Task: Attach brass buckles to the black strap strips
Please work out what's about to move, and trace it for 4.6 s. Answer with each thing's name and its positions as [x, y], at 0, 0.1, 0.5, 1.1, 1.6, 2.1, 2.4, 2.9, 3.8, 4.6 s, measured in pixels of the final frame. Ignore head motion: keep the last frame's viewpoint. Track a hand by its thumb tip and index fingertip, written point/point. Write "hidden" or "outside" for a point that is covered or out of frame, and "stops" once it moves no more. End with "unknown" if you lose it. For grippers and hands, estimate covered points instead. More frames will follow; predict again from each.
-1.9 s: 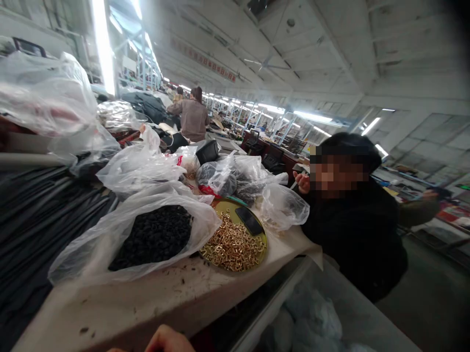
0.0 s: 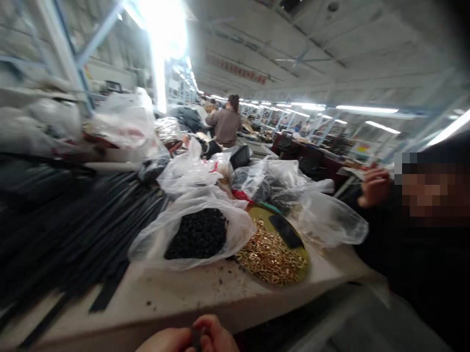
black strap strip: [201, 343] [202, 341] [190, 301] [178, 288] stops
black strap strip: hidden hidden hidden hidden [186, 318] [186, 327] [174, 333] [153, 314] [125, 343] [156, 345]

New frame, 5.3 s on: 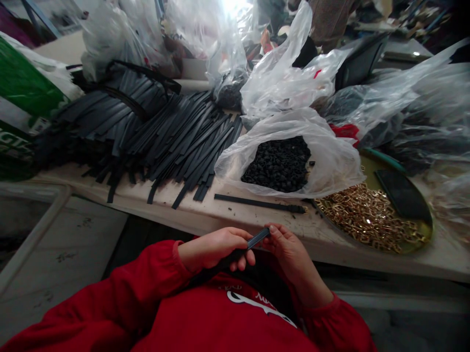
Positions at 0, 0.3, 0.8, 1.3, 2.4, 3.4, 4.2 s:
black strap strip: [231, 257] [234, 260] [238, 253] [237, 256] [263, 236] [262, 219] [254, 223]
brass buckle: hidden hidden hidden hidden hidden [299, 221] [270, 233]
small black keeper loop: [268, 230] [268, 230] [267, 234] [254, 243] hidden hidden hidden
left hand: [249, 250]/[260, 250] [250, 249]/[261, 249] [250, 241]/[252, 251] [249, 244]/[246, 255] [268, 238]/[267, 237] [285, 221]/[280, 223] [269, 228]/[270, 232]
right hand: [270, 228]/[267, 227] [270, 228]/[266, 227] [268, 232]/[266, 228] [259, 243]/[259, 238] [273, 236]/[277, 218] [303, 223]/[300, 225] [273, 228]/[271, 229]

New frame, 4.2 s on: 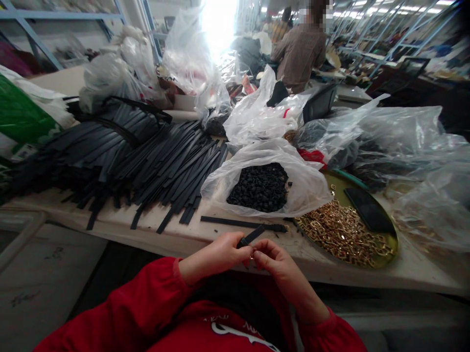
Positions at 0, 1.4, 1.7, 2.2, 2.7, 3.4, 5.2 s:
black strap strip: [238, 245] [233, 262] [225, 271] [228, 272] [219, 278] [225, 273] hidden
brass buckle: [253, 255] [260, 244] [259, 251] [248, 258] [243, 259] [243, 262] hidden
left hand: [252, 250]/[253, 255] [239, 262]/[241, 272] [239, 264]/[241, 268] [239, 265]/[241, 273] [245, 258]/[239, 265] [243, 260]/[240, 271] unknown
right hand: [255, 251]/[254, 251] [262, 246]/[265, 240] [259, 249]/[261, 244] [252, 253]/[253, 251] [251, 250]/[248, 261] [246, 253]/[247, 264] unknown

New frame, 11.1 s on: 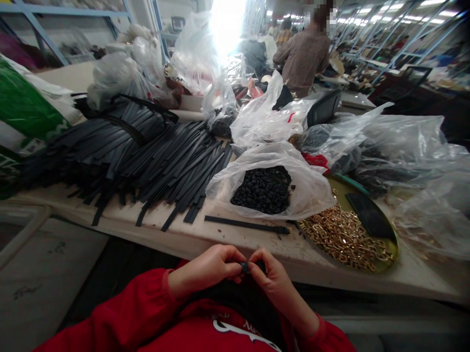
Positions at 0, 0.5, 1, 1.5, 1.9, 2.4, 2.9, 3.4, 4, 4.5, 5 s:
black strap strip: [239, 268] [239, 277] [239, 275] [238, 272] [237, 273] [237, 272] [241, 270] [246, 228] stops
black strap strip: hidden hidden hidden hidden hidden hidden hidden hidden hidden [253, 251] [245, 258]
small black keeper loop: [245, 267] [246, 276] [247, 275] [243, 272] [247, 273] [246, 272] [246, 269] hidden hidden hidden hidden
left hand: [243, 269]/[247, 268] [247, 279]/[251, 272] [247, 281]/[238, 296] [248, 281]/[240, 294] [245, 282]/[240, 293] [247, 278]/[242, 287] [249, 276]/[237, 296] [244, 234]/[243, 230] [197, 175]/[195, 176] [218, 259]/[222, 260] [234, 268]/[235, 268]
right hand: [249, 265]/[252, 268] [250, 277]/[251, 280] [251, 272]/[250, 268] [248, 276]/[242, 271] [252, 270]/[248, 267] [253, 266]/[246, 266] [251, 270]/[243, 265] [280, 231]/[279, 233] [271, 228]/[280, 217] [288, 234]/[280, 228] [293, 233]/[280, 236]

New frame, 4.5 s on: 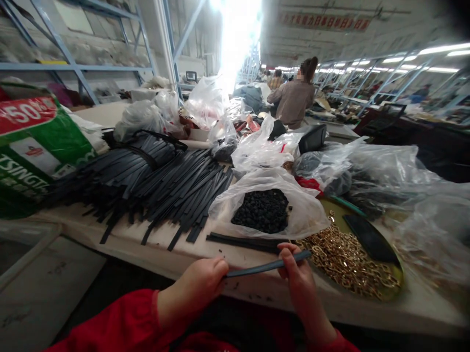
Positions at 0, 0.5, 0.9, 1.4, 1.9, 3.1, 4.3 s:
black strap strip: [253, 270] [246, 277] [247, 277] [243, 274] [222, 244] [236, 267] [235, 273]
small black keeper loop: hidden hidden hidden hidden hidden [264, 245] [248, 269]
left hand: [220, 277]/[223, 278] [235, 286]/[236, 288] [234, 287]/[236, 289] [244, 279]/[244, 286] [215, 218]/[215, 218] [241, 266]/[248, 268] [242, 271]/[242, 284]
right hand: [286, 252]/[279, 247] [291, 252]/[280, 256] [291, 251]/[280, 254] [288, 247]/[279, 249] [255, 293]/[257, 296] [266, 243]/[268, 243] [251, 268]/[250, 265]

